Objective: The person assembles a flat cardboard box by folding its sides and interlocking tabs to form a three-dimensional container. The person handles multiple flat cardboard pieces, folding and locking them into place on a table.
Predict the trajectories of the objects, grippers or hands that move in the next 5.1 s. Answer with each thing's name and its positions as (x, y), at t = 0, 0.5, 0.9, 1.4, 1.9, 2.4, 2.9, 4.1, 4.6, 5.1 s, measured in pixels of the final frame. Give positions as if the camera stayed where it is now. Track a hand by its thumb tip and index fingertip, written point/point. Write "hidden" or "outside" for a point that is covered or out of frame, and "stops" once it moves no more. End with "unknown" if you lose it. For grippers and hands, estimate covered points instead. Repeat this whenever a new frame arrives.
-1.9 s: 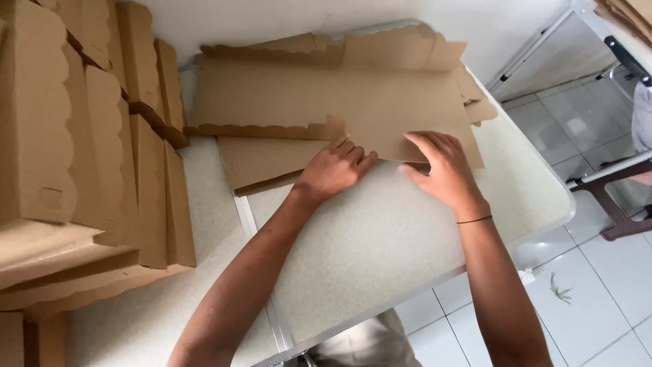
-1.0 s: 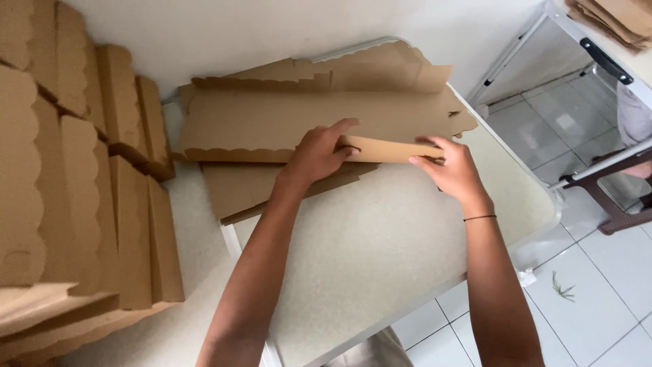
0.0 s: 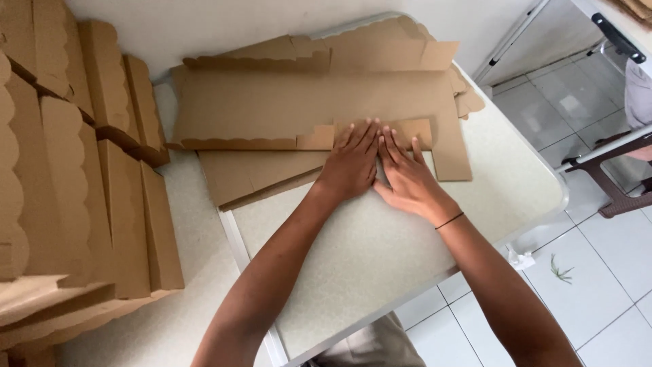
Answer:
brown cardboard box blank: (318, 100) (318, 99) (317, 100) (311, 101) (319, 103) (317, 104) (318, 105) (324, 207) (317, 206) (313, 186)
left hand: (375, 165)/(380, 133) (371, 164)/(369, 129) (372, 158)/(377, 128) (370, 153)/(384, 123) (375, 160)/(382, 137) (375, 159)/(380, 138) (375, 158)/(385, 139) (245, 281)/(270, 260) (304, 356)/(304, 305) (277, 278)/(279, 282)
right hand: (373, 182)/(380, 141) (394, 171)/(407, 139) (424, 154)/(438, 128) (433, 192)/(452, 143) (453, 152)/(460, 134) (424, 162)/(434, 146) (441, 173)/(482, 126) (400, 334)/(386, 298) (400, 320)/(385, 287) (397, 256)/(432, 251)

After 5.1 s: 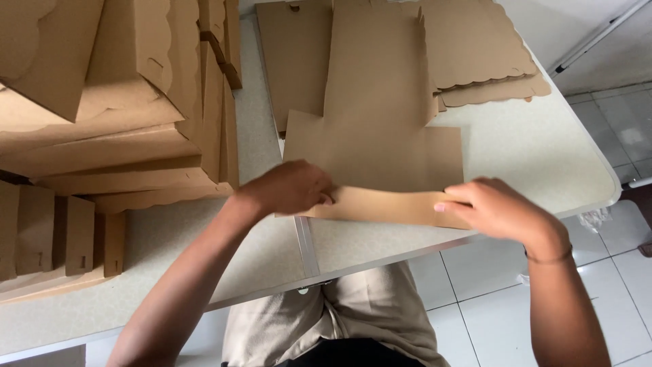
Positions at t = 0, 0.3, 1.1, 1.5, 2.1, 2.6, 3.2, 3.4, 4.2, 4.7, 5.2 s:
brown cardboard box blank: (375, 122) (392, 119) (393, 109) (395, 107) (381, 136) (379, 127) (381, 155) (386, 160) (403, 112) (394, 107) (393, 110)
left hand: (325, 198)/(324, 205) (318, 173)/(391, 171) (365, 215)/(372, 167) (366, 210)/(367, 166) (349, 187)/(341, 176) (325, 153)/(332, 131) (274, 188)/(322, 176) (305, 207)/(304, 202) (338, 138)/(339, 104) (335, 125)/(314, 90) (326, 126)/(296, 72)
right hand: (438, 206)/(475, 204) (434, 197)/(467, 194) (360, 232)/(382, 182) (394, 213)/(412, 173) (456, 244)/(435, 256) (428, 157)/(429, 134) (479, 201)/(442, 174) (516, 201)/(446, 184) (480, 151)/(468, 160) (460, 142)/(462, 145) (445, 132)/(456, 117)

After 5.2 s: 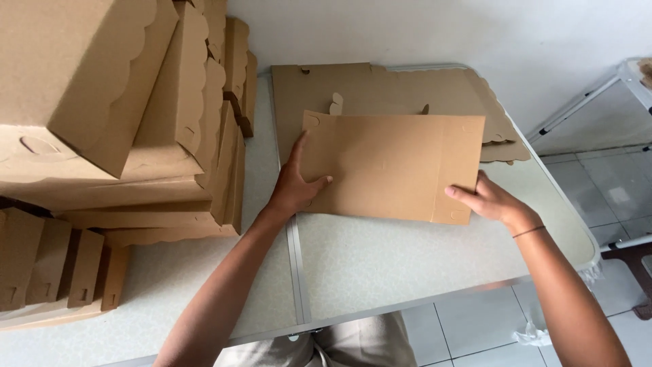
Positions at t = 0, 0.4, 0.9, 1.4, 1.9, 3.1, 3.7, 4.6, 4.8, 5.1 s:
brown cardboard box blank: (389, 166) (383, 168) (383, 166) (382, 154) (385, 184) (379, 161) (381, 160) (392, 148) (389, 142) (356, 137)
left hand: (328, 178)/(305, 129) (365, 208)/(376, 186) (369, 222)/(377, 190) (363, 195)/(380, 173) (364, 227)/(385, 206) (362, 203)/(369, 190) (358, 202)/(367, 188) (330, 165)/(336, 145) (361, 210)/(355, 153) (302, 142)/(309, 143)
right hand: (436, 189)/(446, 174) (433, 198)/(469, 151) (388, 221)/(390, 186) (386, 205)/(388, 185) (381, 124)/(387, 135) (384, 233)/(388, 186) (413, 206)/(414, 186) (414, 238)/(424, 221) (389, 228)/(383, 209) (415, 194)/(411, 173)

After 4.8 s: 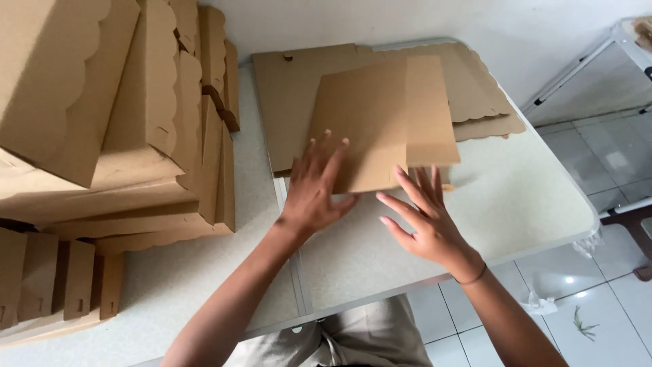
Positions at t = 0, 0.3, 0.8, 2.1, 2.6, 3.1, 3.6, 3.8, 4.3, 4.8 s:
brown cardboard box blank: (379, 127) (346, 124) (367, 178) (367, 135) (371, 142) (366, 140) (367, 141) (367, 138) (366, 145) (373, 130)
left hand: (356, 199)/(346, 142) (291, 134)/(299, 134) (329, 155)/(315, 118) (325, 178)/(299, 148) (354, 182)/(358, 159) (352, 188)/(355, 163) (353, 189)/(355, 165) (354, 187)/(354, 163) (351, 128)/(351, 76) (361, 127)/(343, 109)
right hand: (384, 216)/(376, 197) (409, 179)/(403, 158) (407, 223)/(403, 198) (408, 188)/(421, 185) (407, 190)/(434, 151) (346, 219)/(356, 177) (352, 223)/(356, 188) (352, 200)/(363, 195) (393, 123)/(394, 103) (429, 127)/(422, 110)

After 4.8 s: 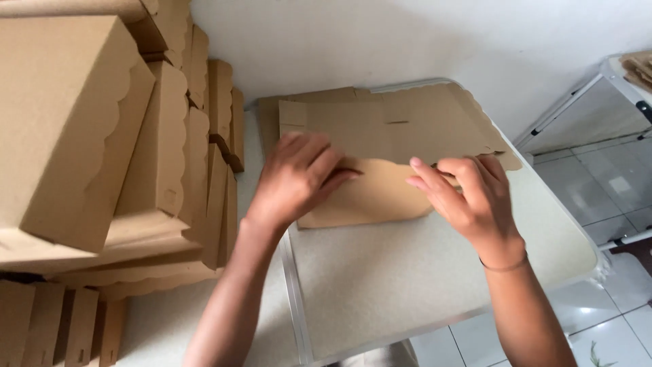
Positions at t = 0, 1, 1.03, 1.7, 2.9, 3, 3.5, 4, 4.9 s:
brown cardboard box blank: (367, 178) (363, 204) (363, 204) (363, 205) (362, 200) (361, 200) (394, 223) (385, 179) (375, 173)
left hand: (355, 175)/(338, 160) (325, 336)/(353, 316) (332, 331)/(351, 317) (357, 301)/(352, 279) (360, 316)/(356, 275) (359, 318)/(355, 281) (297, 273)/(304, 277) (295, 249)/(297, 243) (288, 227)/(291, 233)
right hand: (421, 175)/(413, 160) (397, 319)/(407, 327) (398, 317)/(405, 325) (372, 301)/(372, 276) (371, 330)/(362, 279) (397, 327)/(388, 285) (376, 340)/(372, 351) (299, 246)/(300, 243) (314, 233)/(308, 240)

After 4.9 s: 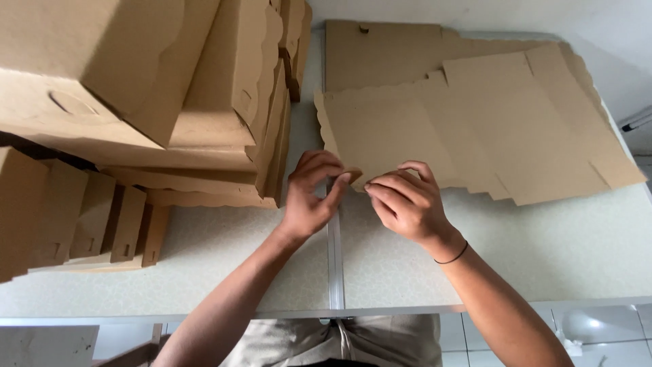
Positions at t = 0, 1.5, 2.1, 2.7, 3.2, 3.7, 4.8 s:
brown cardboard box blank: (469, 131) (451, 137) (454, 135) (455, 137) (456, 142) (455, 138) (448, 141)
left hand: (348, 173)/(350, 180) (344, 187)/(355, 190) (345, 190)/(359, 194) (341, 190)/(355, 176) (349, 208)/(360, 182) (343, 214)/(357, 191) (342, 220)/(354, 192)
right hand: (374, 185)/(366, 191) (360, 189)/(354, 196) (363, 192)/(358, 199) (353, 201)/(351, 206) (352, 211)/(356, 215) (352, 220)/(356, 227) (355, 231)/(353, 236)

